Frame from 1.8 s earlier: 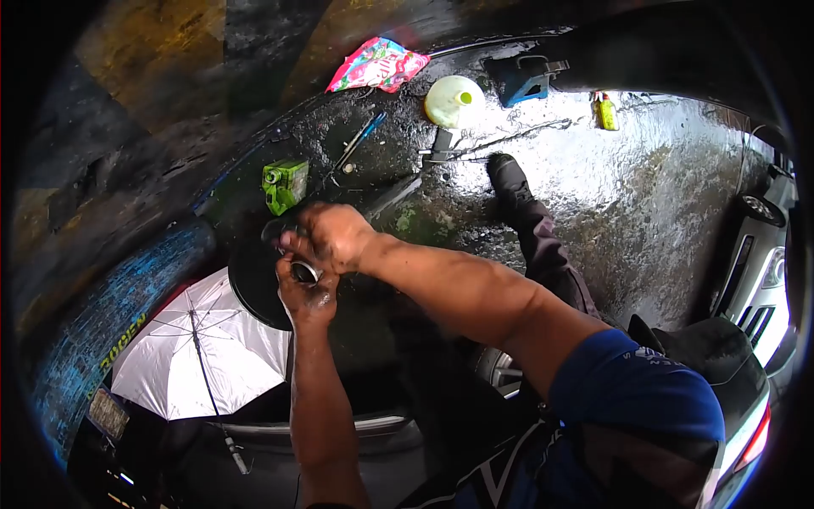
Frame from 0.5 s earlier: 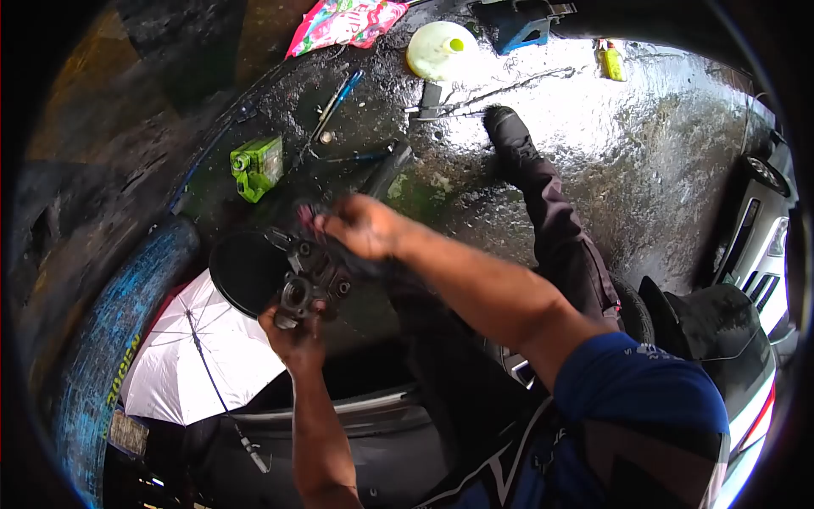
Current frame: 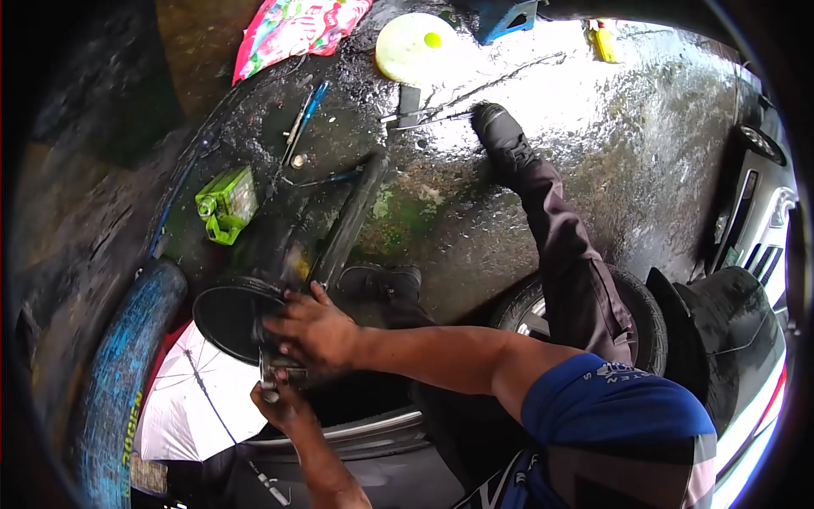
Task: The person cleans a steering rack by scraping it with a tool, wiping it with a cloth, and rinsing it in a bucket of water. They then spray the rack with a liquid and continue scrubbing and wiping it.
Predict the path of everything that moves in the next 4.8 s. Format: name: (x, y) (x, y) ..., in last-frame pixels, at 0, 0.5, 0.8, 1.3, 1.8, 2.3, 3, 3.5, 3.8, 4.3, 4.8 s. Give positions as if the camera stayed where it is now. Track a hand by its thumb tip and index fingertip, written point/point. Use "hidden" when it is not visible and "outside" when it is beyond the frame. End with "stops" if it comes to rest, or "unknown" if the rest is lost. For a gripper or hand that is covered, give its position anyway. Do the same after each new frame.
metal steering rack: (315, 290) (326, 289) (332, 271) (335, 281) (329, 283) (322, 300) (330, 296) (321, 288) (324, 295) (329, 304) (335, 296)
dark cleaning cloth: (282, 331) (352, 164) (297, 309) (376, 155) (352, 173) (313, 252) (332, 218) (307, 267) (311, 256) (328, 204) (336, 291)
left hand: (285, 370)/(270, 373) (288, 386)/(276, 385) (322, 383)/(286, 372) (307, 385)/(286, 384) (297, 387)/(287, 388) (303, 378)/(287, 379) (295, 387)/(311, 380) (278, 382)/(308, 375) (279, 388)/(307, 379) (291, 394)/(326, 383) (301, 385)/(334, 368)
right hand: (290, 326)/(283, 301) (356, 170)/(358, 166) (312, 304)/(302, 287) (362, 161)/(383, 150) (358, 162)/(363, 169) (323, 269)/(331, 240) (329, 212)/(326, 203) (309, 257)/(311, 246) (318, 252)/(317, 239) (325, 223)/(324, 207) (345, 339)/(333, 331)

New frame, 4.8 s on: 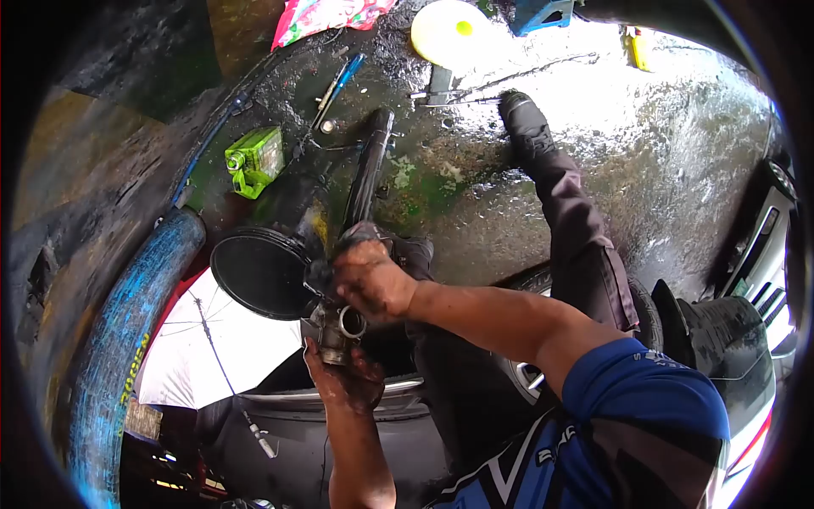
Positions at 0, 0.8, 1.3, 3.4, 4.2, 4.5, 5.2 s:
metal steering rack: (348, 252) (345, 250) (333, 252) (290, 248) (295, 273) (289, 263) (249, 186)
dark cleaning cloth: (350, 248) (333, 231) (334, 262) (162, 369) (441, 159) (498, 102) (484, 80)
left hand: (306, 332)/(339, 318) (325, 335)/(292, 318) (286, 326)/(308, 300) (266, 294)/(252, 288) (276, 310)/(247, 317) (267, 296)/(233, 309) (273, 162)/(192, 168)
right hand: (352, 293)/(342, 285) (340, 249)/(337, 240) (340, 265)/(338, 261) (180, 368)/(169, 357) (439, 177)/(438, 153) (482, 109)/(496, 93) (475, 98)/(483, 69)

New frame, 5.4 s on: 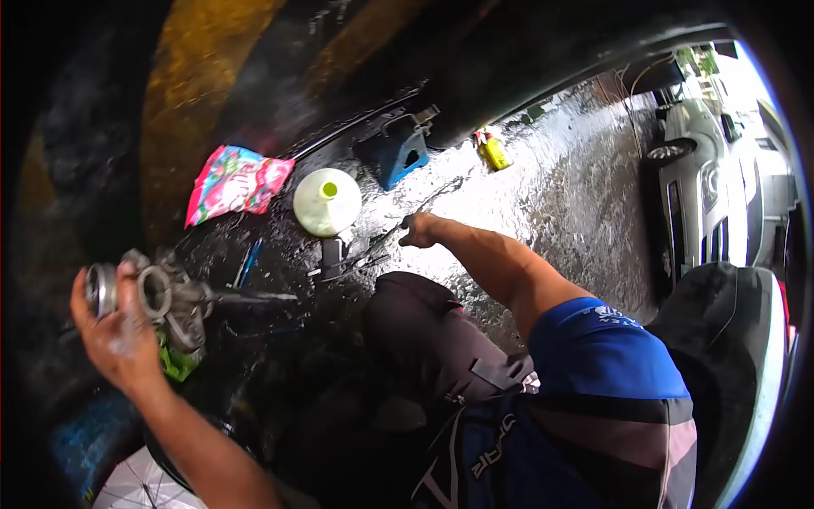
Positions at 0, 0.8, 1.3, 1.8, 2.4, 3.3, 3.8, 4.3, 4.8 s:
metal steering rack: (191, 299) (205, 319) (178, 361) (208, 327) (210, 284) (184, 276) (175, 276) (175, 284) (190, 286)
dark cleaning cloth: (407, 224) (452, 223) hidden hidden hidden hidden hidden hidden hidden
yellow-green spray bottle: (493, 151) (493, 151) (491, 147) (484, 184) (474, 235) (444, 267) (358, 368) (331, 337) (424, 242)
left hand: (126, 263)/(89, 268) (101, 307)/(76, 313) (82, 376)/(68, 382) (106, 329)/(68, 345) (124, 273)/(82, 273) (120, 282)/(77, 227) (130, 270)/(84, 227) (106, 255)/(80, 244) (101, 273)/(79, 283)
right hand: (399, 242)/(405, 224) (458, 222)/(464, 216) (487, 162)/(505, 145) (477, 199)/(496, 188) (458, 212)/(463, 204) (391, 235)/(356, 201) (253, 327)/(199, 285) (240, 303)/(198, 267) (396, 226)/(385, 205)

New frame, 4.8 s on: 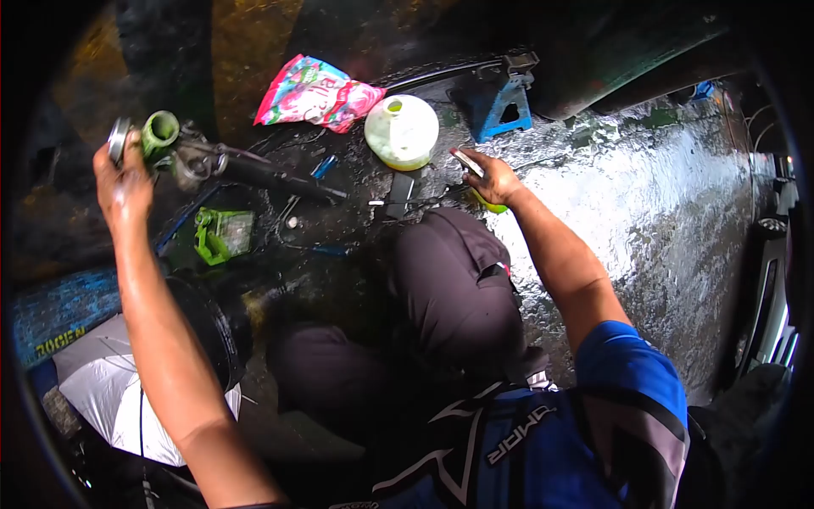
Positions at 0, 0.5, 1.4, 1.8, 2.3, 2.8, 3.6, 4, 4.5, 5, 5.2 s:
metal steering rack: (216, 162) (226, 171) (204, 176) (210, 164) (201, 168) (210, 173) (204, 172) (203, 178) stops
yellow-green spray bottle: (486, 188) (488, 165) (489, 179) stops
small scrubbing brush: (392, 204) (392, 204) (397, 198) (358, 161) (160, 123) (196, 10) (187, 138) (161, 150) (160, 107) (162, 92) (164, 94)
left hand: (136, 129)/(120, 137) (137, 155)/(116, 142) (111, 138)/(124, 135) (121, 141)/(135, 114) (118, 145)/(132, 116) (128, 139)/(144, 110) (120, 135)/(132, 113) (114, 154)/(126, 127) unknown
right hand: (466, 170)/(460, 143) (486, 158)/(490, 135) (415, 212)/(409, 194) (371, 169)/(366, 161) (146, 129)/(169, 101) (169, 87)/(202, 50) (167, 133)/(203, 136) (157, 143)/(189, 128) (146, 123)/(159, 96) (155, 115)/(176, 83) (155, 134)/(168, 100)

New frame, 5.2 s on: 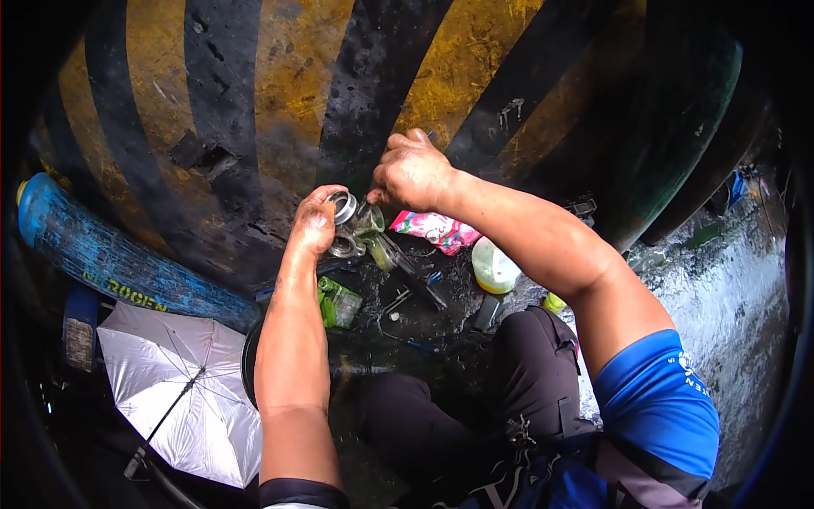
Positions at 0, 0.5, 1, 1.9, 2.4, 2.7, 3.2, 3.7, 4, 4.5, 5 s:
metal steering rack: (382, 252) (390, 244) (404, 240) (410, 246) (415, 250) (420, 248) (410, 250) (393, 249) (395, 254) (398, 247) (401, 247)
small scrubbing brush: (384, 186) (383, 208) (424, 178) (411, 187) (410, 205) (429, 180) (416, 193) (385, 234) (378, 217) (395, 193) (394, 182)
left hand: (333, 205)/(348, 189) (337, 190)/(347, 174) (388, 215)/(361, 179) (405, 215)/(358, 185) (405, 222)/(364, 184) (412, 218)/(371, 179) (398, 227)/(367, 185) (373, 229)/(340, 195) (367, 246)/(344, 196) (373, 239)/(352, 188) (377, 245)/(356, 188)
right hand: (377, 207)/(386, 191) (375, 203)/(395, 206) (412, 182)/(438, 179) (402, 193)/(434, 183) (408, 199)/(427, 197) (410, 187)/(432, 178) (420, 192)/(442, 192) (382, 229)/(394, 244) (380, 222)/(392, 215) (382, 216)/(392, 200) (387, 191)/(403, 179)

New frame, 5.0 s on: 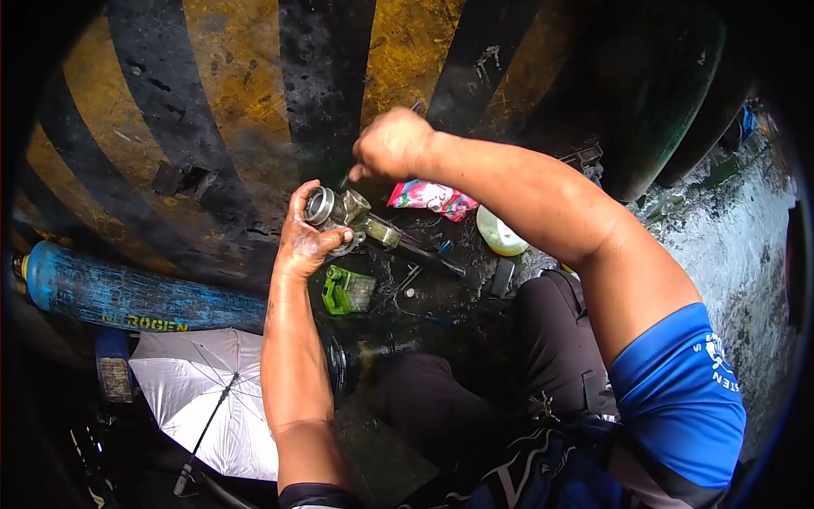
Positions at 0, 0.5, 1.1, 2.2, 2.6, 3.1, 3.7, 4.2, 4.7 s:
small scrubbing brush: (362, 165) (360, 206) (369, 187) (369, 210) (369, 211) (372, 193) (356, 226) (366, 233) (378, 222)
left hand: (355, 236)/(325, 180) (358, 218)/(318, 180) (355, 213)/(313, 185) (342, 239)/(308, 195) (343, 232)/(308, 188) (335, 232)/(301, 193) (336, 240)/(298, 200) (347, 250)/(305, 207) (354, 234)/(312, 195)
right hand: (356, 177)/(373, 160) (367, 204)/(386, 197) (360, 195)/(389, 191) (376, 201)/(395, 192) (366, 216)/(387, 212) (364, 201)/(387, 202) (357, 221)/(380, 217) (371, 230)/(393, 223) (386, 218)/(411, 215)

